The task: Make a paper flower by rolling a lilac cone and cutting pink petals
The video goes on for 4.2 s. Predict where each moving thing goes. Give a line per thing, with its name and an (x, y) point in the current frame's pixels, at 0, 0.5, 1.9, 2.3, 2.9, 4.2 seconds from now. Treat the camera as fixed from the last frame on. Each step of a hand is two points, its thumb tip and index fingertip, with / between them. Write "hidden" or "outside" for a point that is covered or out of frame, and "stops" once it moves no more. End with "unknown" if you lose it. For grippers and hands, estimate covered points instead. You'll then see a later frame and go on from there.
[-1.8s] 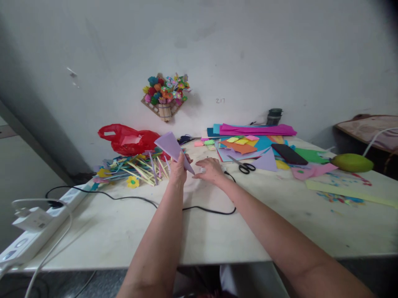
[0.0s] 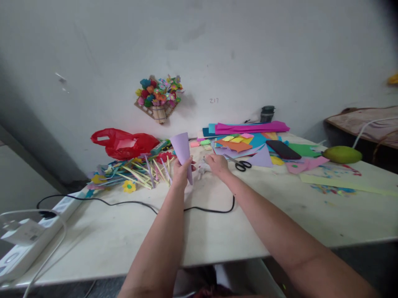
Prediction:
lilac paper cone: (182, 151) (184, 149) (188, 151) (187, 150) (192, 151) (186, 148)
right hand: (207, 155)/(207, 164) (221, 152)/(219, 156) (219, 165)/(217, 164) (220, 163)/(217, 163) (252, 145)/(252, 146) (216, 173)/(218, 168)

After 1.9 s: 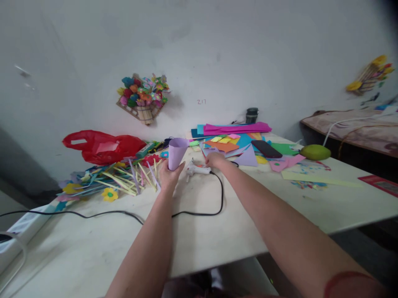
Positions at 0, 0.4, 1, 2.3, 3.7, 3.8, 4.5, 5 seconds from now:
lilac paper cone: (176, 153) (174, 152) (180, 154) (174, 150) (173, 151) (177, 152) (190, 168) (190, 166)
white hot glue gun: (197, 170) (197, 170) (197, 170) (198, 170) (184, 159) stops
left hand: (184, 163)/(175, 163) (182, 163)/(175, 164) (186, 164)/(179, 166) (177, 159)/(174, 166) (160, 153)/(171, 168) (164, 154)/(173, 170) unknown
right hand: (208, 166)/(206, 166) (209, 164)/(206, 165) (239, 145)/(239, 147) (205, 175)/(207, 169) (185, 160)/(187, 157) (193, 157)/(192, 157) (191, 169)/(188, 155) (195, 166)/(189, 156)

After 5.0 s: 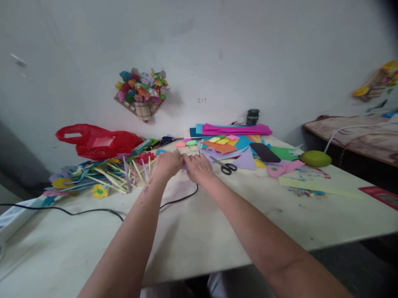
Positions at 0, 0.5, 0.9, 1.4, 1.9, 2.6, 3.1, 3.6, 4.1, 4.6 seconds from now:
lilac paper cone: (184, 166) (209, 150) (209, 153) (205, 156) (203, 157) (198, 161) (198, 160) (200, 158) (199, 156) (194, 160)
left hand: (179, 156)/(177, 161) (191, 165)/(186, 161) (190, 172)/(191, 170) (179, 175)/(183, 171) (186, 165)/(194, 159) (173, 170)/(183, 165) (171, 166)/(179, 163) (192, 159)/(195, 151) (200, 169)/(198, 156) (199, 159)/(198, 157)
right hand: (189, 167)/(183, 156) (202, 148)/(208, 142) (203, 148)/(207, 145) (200, 153)/(202, 148) (200, 155)/(201, 150) (192, 159)/(196, 153) (192, 160)/(196, 152) (194, 158)/(199, 149) (193, 159)/(196, 152) (198, 153)/(197, 149)

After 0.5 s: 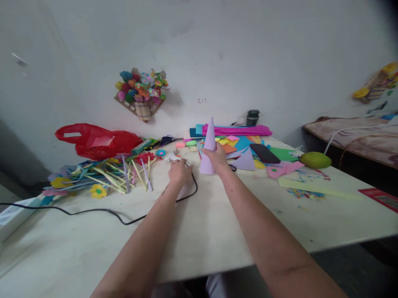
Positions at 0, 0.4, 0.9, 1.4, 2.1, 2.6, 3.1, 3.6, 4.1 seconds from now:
lilac paper cone: (208, 151) (208, 153) (204, 157) (203, 158) (198, 162) (197, 161) (199, 159) (198, 157) (193, 161)
left hand: (190, 165)/(185, 161) (189, 173)/(190, 171) (178, 175)/(182, 171) (185, 166)/(193, 160) (172, 171)/(182, 166) (170, 166)/(178, 163) (192, 160)/(195, 152) (199, 170)/(198, 157) (198, 159)/(197, 158)
right hand: (202, 148)/(207, 143) (203, 148)/(206, 146) (199, 153)/(202, 149) (199, 155)/(200, 151) (192, 160)/(195, 153) (191, 161)/(196, 153) (193, 159)/(198, 149) (192, 160)/(195, 152) (197, 153)/(197, 150)

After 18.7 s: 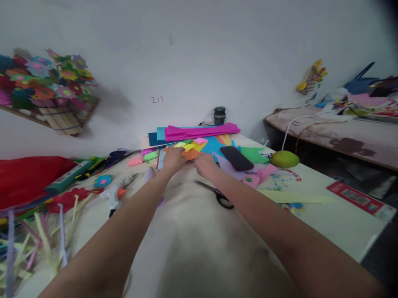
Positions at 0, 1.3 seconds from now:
left hand: (183, 157)/(184, 150) (192, 163)/(195, 159)
right hand: (199, 163)/(198, 164) (233, 158)/(241, 150)

